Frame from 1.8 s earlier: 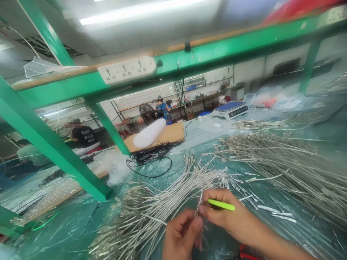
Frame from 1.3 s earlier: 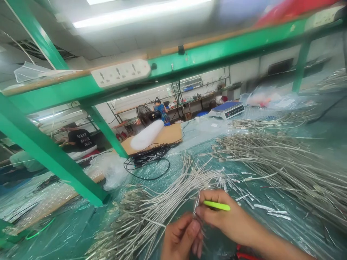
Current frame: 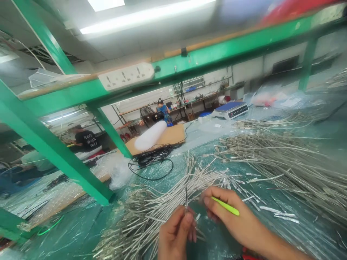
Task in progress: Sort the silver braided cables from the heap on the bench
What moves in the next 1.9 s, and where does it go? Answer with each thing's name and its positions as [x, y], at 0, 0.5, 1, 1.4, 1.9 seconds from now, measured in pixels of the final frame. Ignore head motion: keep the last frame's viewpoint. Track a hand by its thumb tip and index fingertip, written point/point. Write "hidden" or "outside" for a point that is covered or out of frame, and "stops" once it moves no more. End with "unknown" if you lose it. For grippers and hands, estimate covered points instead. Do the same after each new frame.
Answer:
lime-green pick tool: [226, 206] [233, 231] [233, 228] [232, 230] [234, 232]
left hand: [191, 215]/[195, 221] [191, 214]/[195, 227] stops
right hand: [204, 197]/[204, 210] [206, 223]/[199, 240] [207, 216]/[198, 235] [206, 219]/[199, 234] [208, 220]/[200, 236]

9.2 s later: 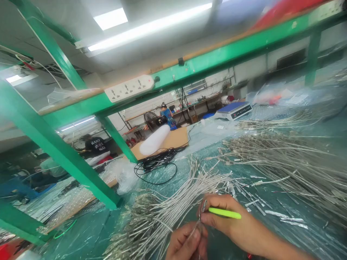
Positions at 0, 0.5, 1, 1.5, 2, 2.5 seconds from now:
lime-green pick tool: [224, 213] [226, 202] [223, 208] [225, 195] [220, 209] [221, 210]
silver braided cable: [200, 220] [198, 217] [200, 217] [196, 218] [198, 214] [191, 210]
right hand: [201, 217]/[206, 227] [205, 200]/[206, 211] [202, 215]/[209, 220] [210, 192]/[210, 194] [202, 208]/[203, 213] [201, 212]/[210, 226]

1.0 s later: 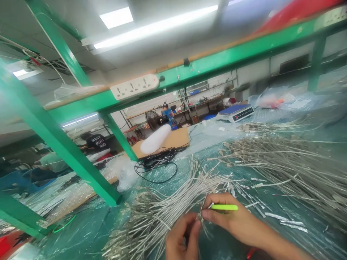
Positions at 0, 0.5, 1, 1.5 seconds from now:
lime-green pick tool: [224, 207] [225, 196] [220, 208] [221, 209]
silver braided cable: [200, 216] [197, 217] [198, 212] [191, 209]
right hand: [203, 213]/[209, 219] [211, 191]/[211, 194] [203, 207]/[203, 212] [202, 211]/[210, 224]

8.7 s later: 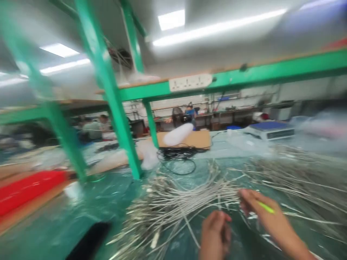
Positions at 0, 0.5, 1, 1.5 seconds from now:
lime-green pick tool: hidden [253, 209] [262, 216] [262, 220]
left hand: [222, 211]/[231, 222] [222, 212]/[228, 216] [220, 205]/[227, 211] [222, 207]/[228, 212]

